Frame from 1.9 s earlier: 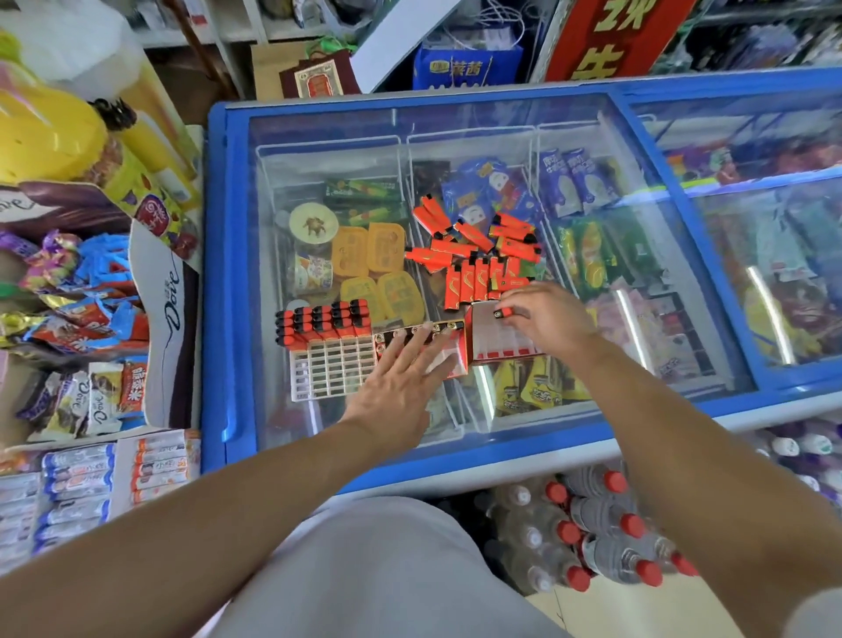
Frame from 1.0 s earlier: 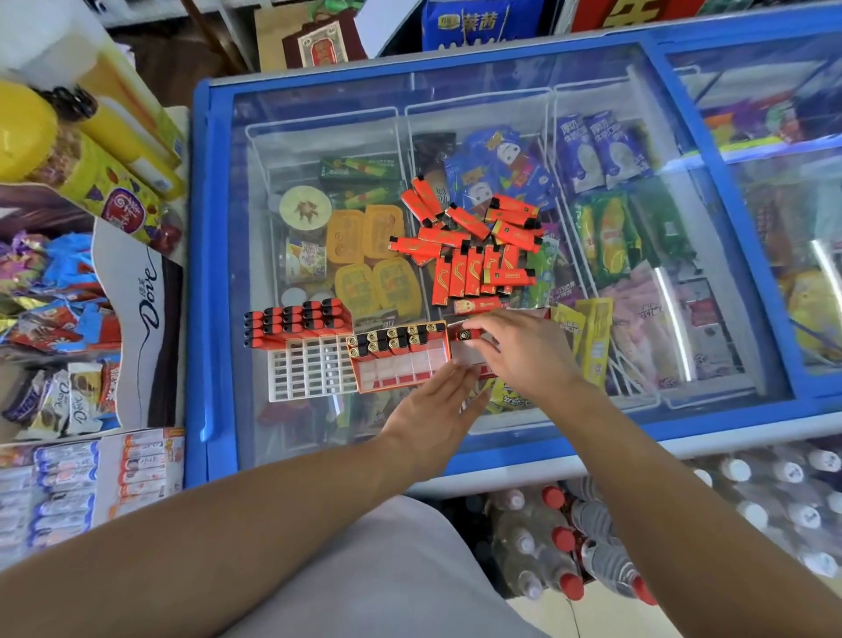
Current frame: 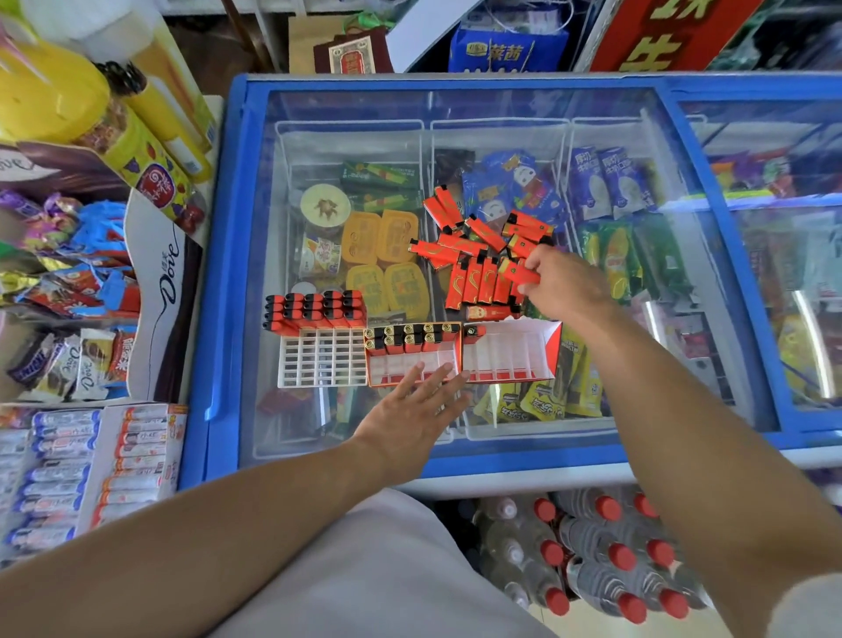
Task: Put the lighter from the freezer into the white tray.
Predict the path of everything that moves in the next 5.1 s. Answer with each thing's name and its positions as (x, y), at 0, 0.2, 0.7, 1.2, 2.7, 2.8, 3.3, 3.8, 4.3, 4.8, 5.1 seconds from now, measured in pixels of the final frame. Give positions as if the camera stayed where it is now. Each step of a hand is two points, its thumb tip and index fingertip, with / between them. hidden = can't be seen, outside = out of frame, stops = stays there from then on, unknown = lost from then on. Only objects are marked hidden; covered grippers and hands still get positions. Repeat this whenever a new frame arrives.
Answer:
orange lighter with black top: (521, 274) (524, 310) (512, 329) (495, 333) (487, 329) stops
orange lighter with black top: (521, 277) (521, 277) (521, 277) (521, 277) (520, 279) (520, 279) (524, 274) (469, 333) (459, 333) (453, 336) (453, 336)
left hand: (429, 429)/(469, 383) (434, 430)/(474, 383) (417, 440)/(460, 384) (412, 436)/(462, 389) (406, 434)/(432, 373) (401, 435)/(424, 373) (405, 437)/(425, 370) (405, 435)/(426, 370) (403, 433)/(423, 370) (399, 431)/(423, 373) (389, 427)/(417, 377)
right hand: (521, 286)/(527, 267) (524, 321)/(517, 303) (521, 333)/(509, 322) (491, 341)/(493, 327) (513, 275)/(533, 284) (511, 280)/(533, 287) (513, 281)/(532, 285) (455, 339)/(460, 333) (452, 341)/(450, 329) (490, 283)/(495, 277) (493, 283)/(516, 283)

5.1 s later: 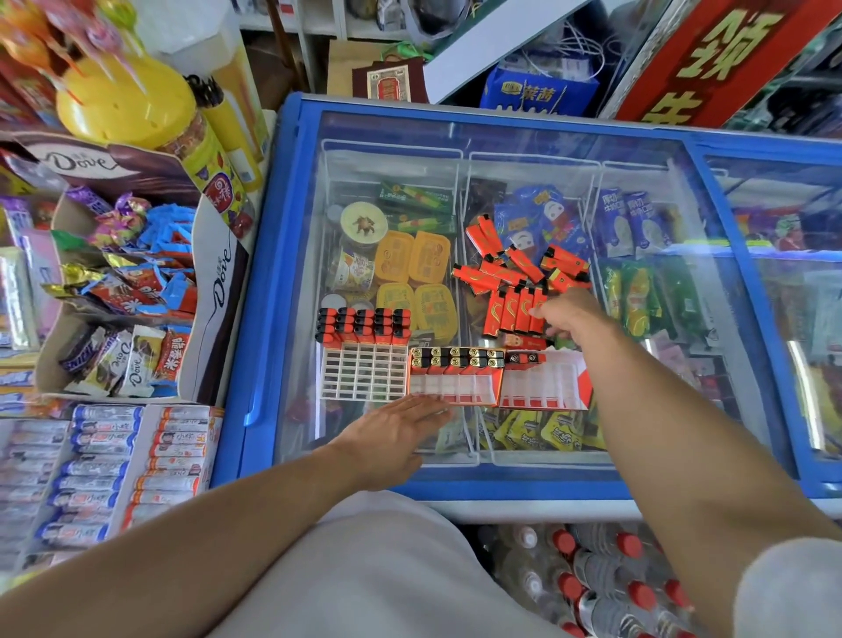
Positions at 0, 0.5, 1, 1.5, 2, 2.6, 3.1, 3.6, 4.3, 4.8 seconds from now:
orange lighter with black top: (538, 310) (513, 297) (425, 375) (419, 371) (424, 372) (429, 377) (417, 373) stops
orange lighter with black top: (495, 313) (495, 313) (495, 313) (495, 313) (495, 313) (495, 313) (495, 313) (489, 318) (445, 374) (444, 372)
left hand: (428, 447)/(458, 400) (425, 450)/(457, 405) (418, 449)/(441, 404) (416, 454)/(442, 405) (415, 453)/(442, 407) (416, 453)/(445, 405) (406, 425)/(417, 390) (395, 441)/(393, 367) (393, 448)/(396, 370) (392, 450)/(396, 373)
right hand: (531, 313)/(551, 314) (500, 311)/(505, 288) (422, 380)/(422, 366) (421, 377)/(418, 360) (431, 372)/(433, 359) (436, 380)/(436, 365) (498, 319)/(502, 321) (482, 325)/(501, 321) (448, 382)/(441, 365) (442, 378)/(440, 370)

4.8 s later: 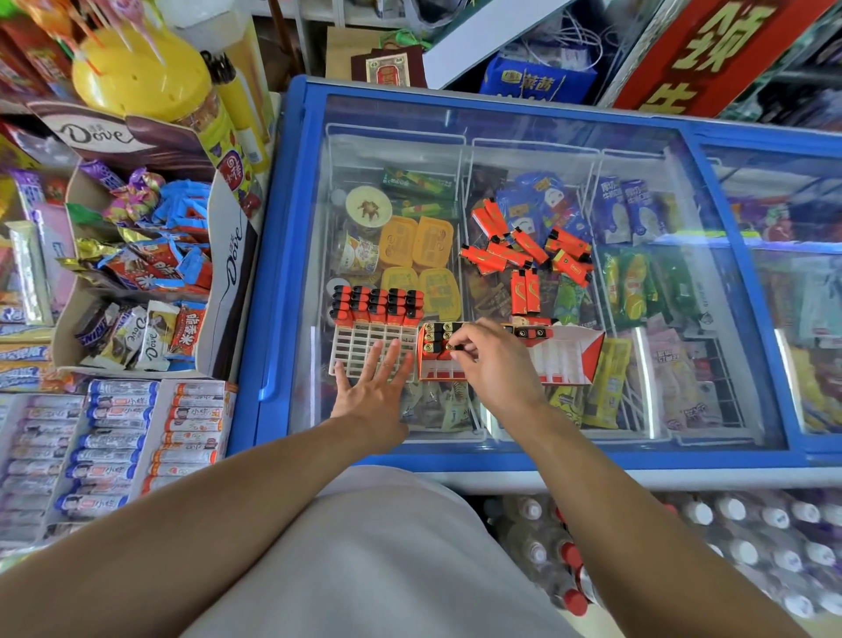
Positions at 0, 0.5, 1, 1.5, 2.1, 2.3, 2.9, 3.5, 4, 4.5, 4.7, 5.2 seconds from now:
orange lighter with black top: (517, 291) (517, 291) (518, 293) (520, 266) (482, 352) (477, 349) (474, 350) stops
orange lighter with black top: (533, 289) (533, 289) (533, 289) (533, 289) (533, 289) (533, 289) (533, 289) (533, 289) (532, 292) (500, 340) (497, 347) (494, 345)
left hand: (404, 424)/(407, 349) (411, 422)/(410, 347) (417, 419)/(410, 345) (440, 363)/(413, 336) (456, 336)/(418, 334) (453, 338)/(416, 331) (439, 344)/(413, 336) (448, 342)/(414, 325) (450, 336)/(412, 318) (454, 343)/(413, 320) (456, 367)/(415, 325) (453, 372)/(415, 326)
right hand: (455, 352)/(452, 344) (463, 352)/(459, 353) (519, 288)/(538, 289) (510, 263)/(521, 249) (471, 362)/(478, 349) (465, 357)/(478, 347) (468, 355)/(467, 340) (495, 317)/(495, 309) (519, 290)/(540, 290) (500, 336)/(497, 319) (493, 352)/(489, 337) (497, 346)/(493, 334)

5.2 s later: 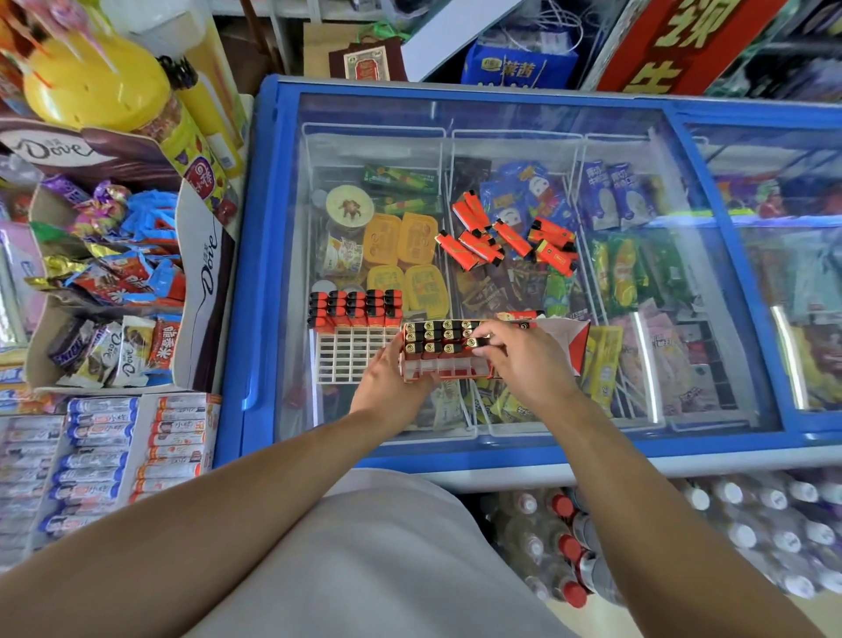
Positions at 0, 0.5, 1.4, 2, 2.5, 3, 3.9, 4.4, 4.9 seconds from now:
orange lighter with black top: (518, 316) (518, 316) (491, 295) (478, 290) (371, 315) (329, 322) hidden hidden hidden
orange lighter with black top: (457, 251) (457, 251) (457, 251) (457, 251) (457, 251) (457, 251) (451, 245) (488, 299) (496, 339)
left hand: (436, 371)/(396, 326) (440, 359)/(396, 323) (437, 353)/(394, 329) (422, 364)/(392, 322) (366, 382)/(350, 340) (362, 415)/(338, 348) (340, 379)/(331, 305) (374, 385)/(380, 314) (430, 402)/(455, 336)
right hand: (480, 343)/(476, 330) (477, 351)/(476, 335) (479, 310)/(510, 288) (468, 284)/(470, 266) (382, 317)/(383, 304) (340, 328)/(338, 317) (448, 257)/(459, 255) (482, 292)/(492, 294) (493, 351)/(500, 339)

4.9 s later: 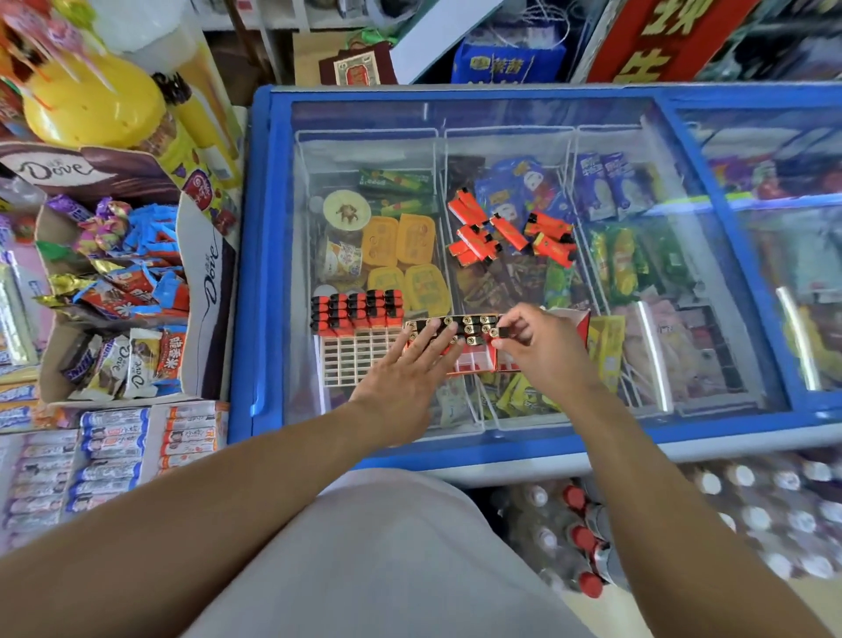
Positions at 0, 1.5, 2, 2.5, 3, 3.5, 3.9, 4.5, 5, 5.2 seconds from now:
orange lighter with black top: (476, 242) (475, 241) (475, 249) (428, 358) (419, 353) (414, 352) (421, 355) (421, 355) hidden hidden
orange lighter with black top: (476, 254) (476, 254) (476, 254) (476, 254) (476, 254) (476, 254) (476, 254) (471, 295) (466, 337) (451, 361)
left hand: (435, 399)/(456, 332) (430, 394)/(452, 328) (432, 389)/(448, 334) (409, 406)/(413, 351) (406, 405)/(407, 349) (402, 388)/(406, 363) (394, 393)/(415, 336) (390, 387)/(410, 334) (405, 404)/(413, 330) (405, 407)/(413, 337)
right hand: (495, 344)/(501, 333) (469, 256)/(486, 248) (475, 260)/(478, 245) (431, 366)/(432, 352) (413, 363)/(415, 348) (423, 360)/(418, 344) (460, 253)/(473, 241) (462, 264)/(502, 258) (459, 338)/(459, 340) (439, 363)/(445, 359)

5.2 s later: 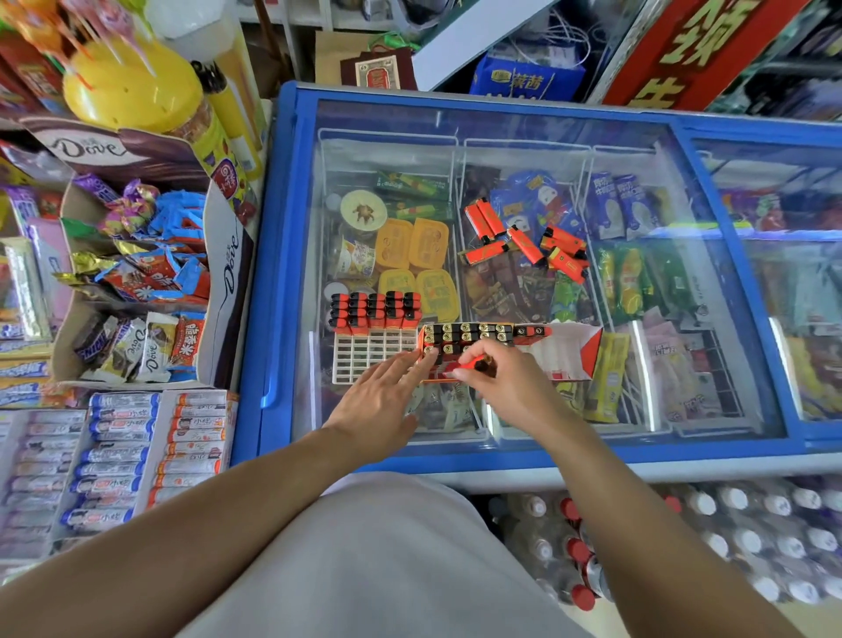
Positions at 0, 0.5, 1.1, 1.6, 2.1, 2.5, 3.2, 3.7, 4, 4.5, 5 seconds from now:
orange lighter with black top: (485, 251) (485, 251) (485, 251) (485, 251) (485, 251) (485, 251) (485, 251) (485, 251) (491, 245) (520, 271) (475, 370)
left hand: (417, 410)/(431, 340) (415, 411)/(431, 343) (416, 414)/(431, 344) (415, 412)/(435, 344) (412, 412)/(435, 343) (414, 412)/(433, 343) (415, 414)/(445, 352) (432, 408)/(452, 341) (421, 408)/(446, 345) stops
right hand: (456, 368)/(461, 364) (449, 365)/(459, 362) (451, 371)/(452, 350) (466, 368)/(468, 359) (486, 376)/(487, 367) (472, 387)/(476, 374) (454, 368)/(463, 357) (486, 255)/(509, 250) (465, 250)/(499, 247) (502, 277)/(506, 264) (475, 375)/(473, 358)

